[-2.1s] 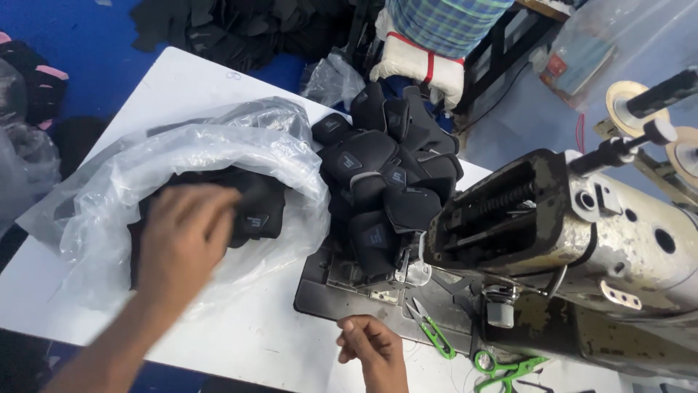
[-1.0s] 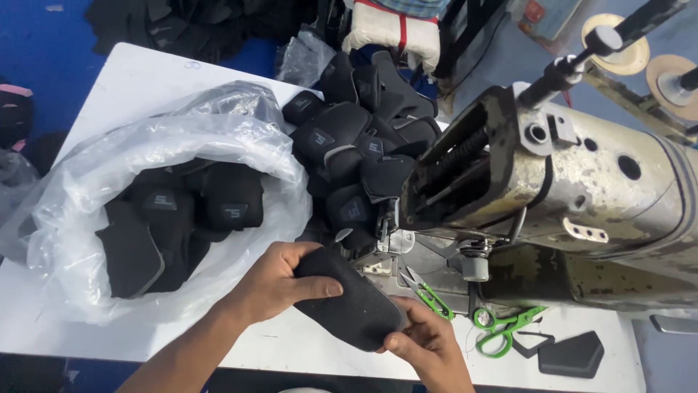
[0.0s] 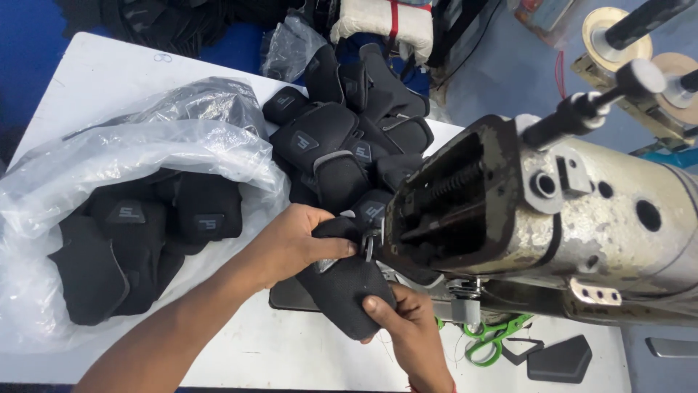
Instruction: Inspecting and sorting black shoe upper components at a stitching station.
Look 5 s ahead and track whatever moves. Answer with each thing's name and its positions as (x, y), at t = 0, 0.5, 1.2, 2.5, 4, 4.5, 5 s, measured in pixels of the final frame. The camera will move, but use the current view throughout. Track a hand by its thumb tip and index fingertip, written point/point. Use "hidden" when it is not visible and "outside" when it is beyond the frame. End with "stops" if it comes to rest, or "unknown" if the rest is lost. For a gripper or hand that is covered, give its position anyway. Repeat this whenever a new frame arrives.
black padded shoe tongue: (347, 278) (336, 248) (316, 233) (334, 242) (333, 232) stops
black padded shoe tongue: (208, 206) (208, 206) (208, 206) (208, 206) (280, 352) (306, 339) (318, 339)
left hand: (352, 249)/(351, 250) (355, 222)/(355, 217) (318, 219)/(326, 204) (318, 265)/(321, 246) (268, 333)/(280, 287) (287, 297)/(300, 271) (309, 329)/(317, 299)
right hand: (368, 297)/(361, 307) (339, 283)/(325, 291) (356, 271)/(338, 281) (349, 291)/(368, 292) (346, 335)/(337, 322) (364, 344)/(355, 312) (378, 350)/(364, 325)

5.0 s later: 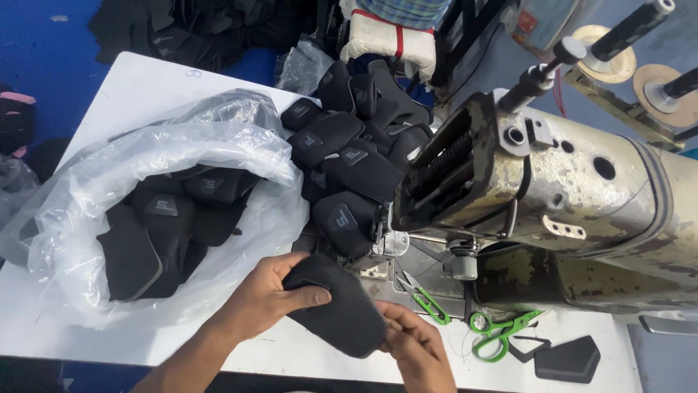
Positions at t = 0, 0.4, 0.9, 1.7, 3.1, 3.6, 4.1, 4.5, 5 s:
black padded shoe tongue: (335, 306) (361, 282) (361, 262) (355, 225) (342, 267) (343, 240) (347, 219) stops
left hand: (327, 295)/(333, 275) (360, 271)/(364, 257) (363, 233)/(361, 235) (371, 197)/(373, 188) (337, 271)/(343, 266) (339, 245)/(344, 240) (317, 210)/(301, 194) (181, 259)/(116, 217) (184, 246)/(127, 213)
right hand: (389, 329)/(376, 307) (392, 308)/(382, 303) (380, 291)/(374, 288) (353, 255)/(339, 263) (376, 271)/(374, 263) (366, 268)/(362, 276) (348, 294)/(344, 297) (346, 306)/(342, 312) (332, 320)/(328, 325)

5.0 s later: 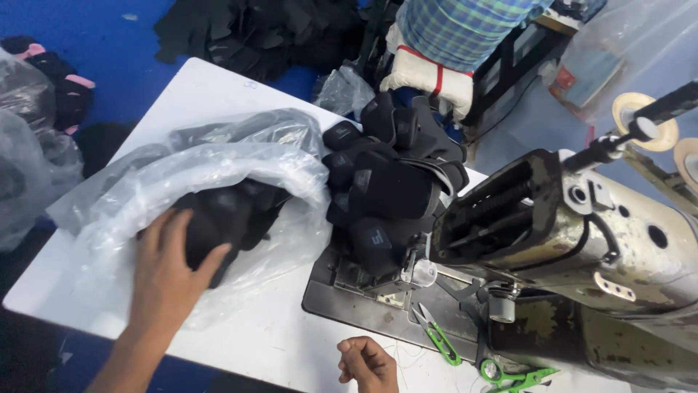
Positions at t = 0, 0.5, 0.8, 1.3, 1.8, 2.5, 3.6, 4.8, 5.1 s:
black padded shoe tongue: (213, 227) (229, 228) (355, 321) (379, 320) (391, 291) (385, 272) (363, 251) (385, 257) (394, 231)
left hand: (223, 251)/(176, 212) (239, 237)/(200, 191) (349, 317)/(354, 290) (383, 308)/(385, 294) (406, 263)/(404, 259) (407, 248)/(401, 242) (356, 245)/(359, 233) (388, 268)/(389, 256) (397, 219)/(383, 206)
right hand: (348, 345)/(342, 349) (354, 351)/(350, 355) (384, 359)/(388, 329) (420, 352)/(407, 332) (413, 312)/(402, 315) (398, 297)/(382, 302) (397, 279)/(382, 290) (403, 295)/(392, 302) (373, 289)/(363, 291)

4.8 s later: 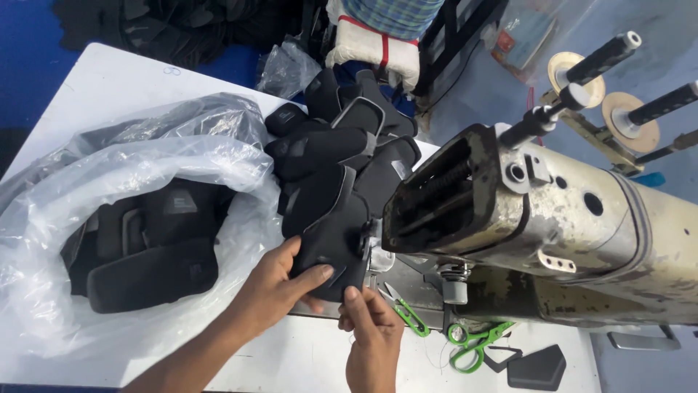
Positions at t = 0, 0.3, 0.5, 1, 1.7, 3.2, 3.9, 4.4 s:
black padded shoe tongue: (333, 251) (336, 225) (313, 177) stops
black padded shoe tongue: (153, 276) (153, 276) (153, 276) (223, 277) (341, 309) (340, 232) (318, 254) (329, 265)
left hand: (330, 267)/(333, 252) (335, 215)/(321, 201) (283, 231)/(272, 220) (247, 299)/(238, 267) (333, 298)/(339, 282) (355, 205)/(355, 195) (301, 251)/(305, 240) (322, 291)/(327, 288)
right hand: (352, 290)/(343, 297) (319, 288)/(310, 291) (332, 308)/(327, 306) (315, 330)/(317, 305) (359, 341)/(362, 328) (335, 265)/(318, 270) (353, 270)/(339, 283) (359, 289)/(355, 280)

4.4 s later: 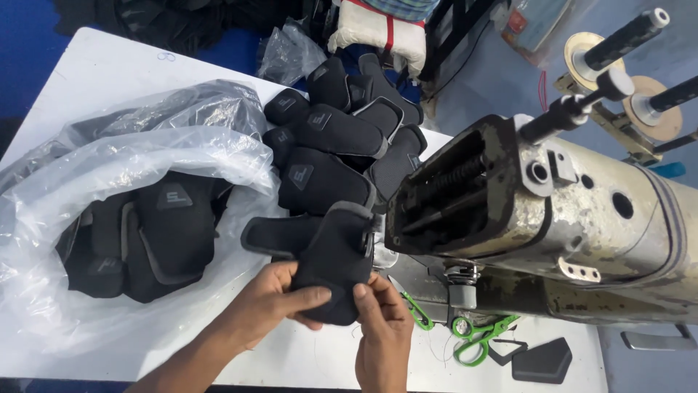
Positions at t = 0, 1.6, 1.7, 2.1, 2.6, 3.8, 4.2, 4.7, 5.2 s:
black padded shoe tongue: (333, 265) (351, 212) stops
black padded shoe tongue: (177, 227) (212, 242) (284, 284) (313, 337) (323, 313) (346, 298) (348, 275) (341, 269) (343, 225)
left hand: (326, 292)/(330, 287) (236, 277)/(208, 217) (288, 317)/(272, 254) (316, 327)/(311, 282) (306, 318)/(315, 289) (347, 284)/(346, 273) (350, 247)/(349, 246) (353, 242)/(349, 237) (358, 205)/(358, 197)

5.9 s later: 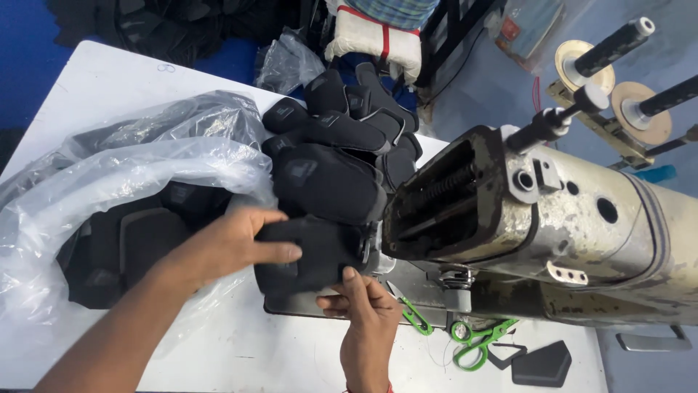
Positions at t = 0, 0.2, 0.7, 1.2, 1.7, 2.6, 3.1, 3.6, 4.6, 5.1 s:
black padded shoe tongue: (309, 257) (314, 292) (330, 273) (331, 251) (345, 224) stops
black padded shoe tongue: (153, 242) (153, 242) (153, 242) (153, 242) (153, 242) (264, 303) (285, 323) (321, 328) (347, 277) (340, 264)
left hand: (298, 259)/(297, 251) (304, 304)/(315, 287) (326, 279)/(332, 272) (327, 263)/(324, 253) (230, 230)/(212, 214) (282, 340)/(265, 267) (287, 332)/(291, 320) (300, 319)/(318, 292) (349, 247)/(344, 253) (347, 231)/(337, 232)
right hand: (353, 270)/(337, 284) (357, 276)/(347, 279) (353, 301)/(347, 298) (349, 292)/(341, 297) (311, 328)/(307, 333) (301, 336)/(302, 325) (316, 354)/(317, 314) (365, 349)/(355, 316) (365, 298)/(355, 299) (355, 286)/(338, 295)

